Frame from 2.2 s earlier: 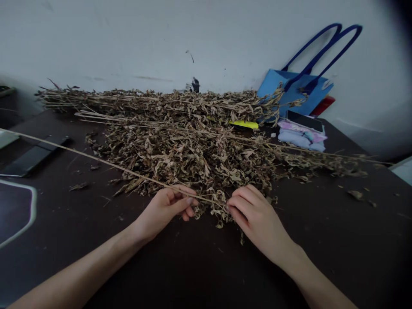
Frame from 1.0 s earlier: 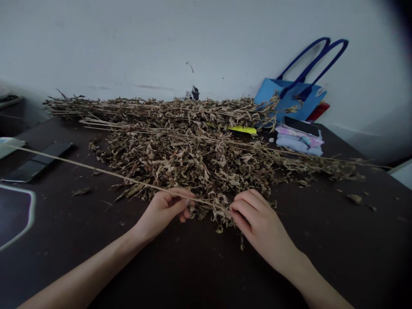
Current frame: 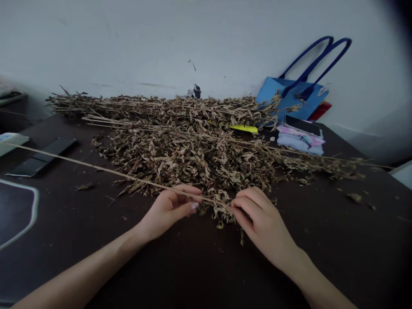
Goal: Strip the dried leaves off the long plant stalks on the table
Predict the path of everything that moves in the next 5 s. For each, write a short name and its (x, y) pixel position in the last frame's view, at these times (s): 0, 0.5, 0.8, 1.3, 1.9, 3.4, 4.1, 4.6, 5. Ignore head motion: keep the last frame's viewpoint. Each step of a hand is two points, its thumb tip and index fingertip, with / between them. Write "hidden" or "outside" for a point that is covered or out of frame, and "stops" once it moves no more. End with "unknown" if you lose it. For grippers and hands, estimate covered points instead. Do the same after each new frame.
long dried stalk with leafy tip: (122, 175) (124, 177) (127, 175) (126, 175) (126, 175) (131, 165) (137, 174) (139, 173) (135, 173)
left hand: (199, 204)/(202, 195) (199, 200)/(208, 199) (199, 198)/(206, 204) (197, 196)/(203, 207) (197, 197)/(206, 202) (191, 195)/(191, 178) (192, 192)/(194, 193) (183, 182)/(184, 183) (191, 194)/(196, 197)
right hand: (235, 207)/(232, 211) (231, 208)/(229, 214) (230, 209)/(228, 215) (228, 210)/(226, 217) (228, 210)/(226, 215) (241, 202)/(239, 204) (257, 201)/(244, 192) (242, 234)/(234, 241) (250, 188)/(244, 190)

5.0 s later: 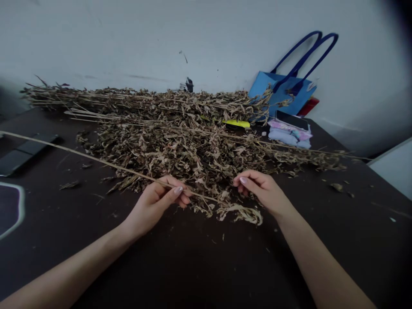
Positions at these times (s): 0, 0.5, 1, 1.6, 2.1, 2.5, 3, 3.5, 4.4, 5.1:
long dried stalk with leafy tip: (122, 168) (128, 171) (123, 168) (119, 159) (119, 170) (119, 171) (120, 167) (118, 166) (125, 161) (124, 160)
left hand: (182, 189)/(187, 192) (187, 194)/(192, 205) (187, 192)/(191, 200) (197, 204)/(196, 195) (209, 219)/(203, 216) (205, 218)/(204, 220) (202, 215)/(201, 208) (203, 213)/(208, 216) (209, 223)/(204, 225) (202, 219)/(202, 228)
right hand: (241, 181)/(235, 183) (223, 208)/(221, 206) (221, 204)/(219, 210) (221, 210)/(221, 217) (214, 216)/(215, 221) (215, 216)/(216, 223) (218, 214)/(217, 222) (215, 215)/(215, 224) (211, 218)/(212, 227) (209, 222)/(211, 230)

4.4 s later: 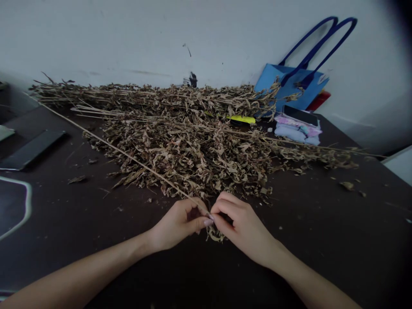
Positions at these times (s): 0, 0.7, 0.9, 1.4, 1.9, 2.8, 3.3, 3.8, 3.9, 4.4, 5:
long dried stalk with leafy tip: (129, 156) (128, 155) (128, 155) (127, 157) (124, 156) (118, 163) (118, 161) (122, 156) (124, 153) (128, 147) (129, 147)
left hand: (213, 219)/(207, 221) (205, 215)/(205, 223) (204, 212)/(204, 220) (201, 211)/(203, 221) (199, 208)/(202, 217) (197, 193)/(198, 196) (190, 185)/(190, 188) (194, 192)/(198, 200) stops
right hand: (215, 214)/(216, 223) (212, 218)/(214, 226) (213, 217)/(214, 224) (212, 213)/(214, 221) (212, 211)/(212, 218) (217, 214)/(213, 207) (210, 251)/(201, 256) (232, 185)/(223, 187) (231, 190)/(223, 191) (219, 229)/(208, 208) (219, 207)/(215, 206)

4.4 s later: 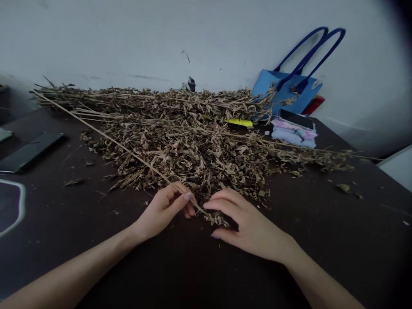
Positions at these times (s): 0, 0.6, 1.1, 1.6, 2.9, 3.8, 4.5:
long dried stalk with leafy tip: (126, 149) (126, 149) (127, 145) (129, 146) (130, 141) (126, 139) (120, 120)
left hand: (192, 194)/(194, 201) (193, 194)/(193, 203) (195, 197)/(193, 205) (202, 210)/(197, 207) (198, 207)/(195, 211) (198, 207)/(195, 209) (201, 208)/(198, 205)
right hand: (216, 231)/(205, 210) (216, 210)/(212, 208) (217, 220)/(209, 218) (211, 222)/(207, 226) (208, 220)/(203, 224) (207, 218)/(202, 222) (207, 215)/(202, 219)

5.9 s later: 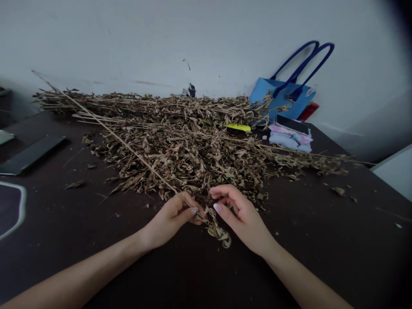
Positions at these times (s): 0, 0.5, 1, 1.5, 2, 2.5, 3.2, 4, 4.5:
right hand: (218, 205)/(212, 193) (208, 216)/(204, 209) (209, 210)/(205, 210) (205, 213)/(206, 214) (204, 206)/(208, 212) (220, 195)/(215, 194) (208, 225)/(206, 223) (212, 210)/(214, 218) (225, 198)/(218, 199)

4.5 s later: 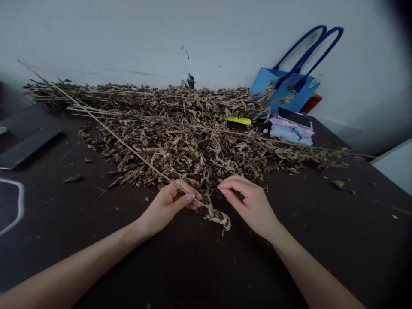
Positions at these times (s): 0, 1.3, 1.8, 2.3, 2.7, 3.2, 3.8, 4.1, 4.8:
left hand: (196, 195)/(193, 196) (195, 191)/(194, 185) (199, 198)/(195, 191) (199, 198)/(194, 191) (197, 197)/(192, 193) (198, 200)/(193, 196) (196, 191)/(188, 189) (196, 192)/(188, 189) (196, 188)/(189, 186)
right hand: (226, 190)/(218, 191) (213, 204)/(212, 209) (214, 209)/(208, 212) (213, 209)/(207, 214) (210, 207)/(205, 212) (208, 209)/(203, 216) (206, 205)/(205, 206) (211, 206)/(207, 206) (213, 199)/(208, 203)

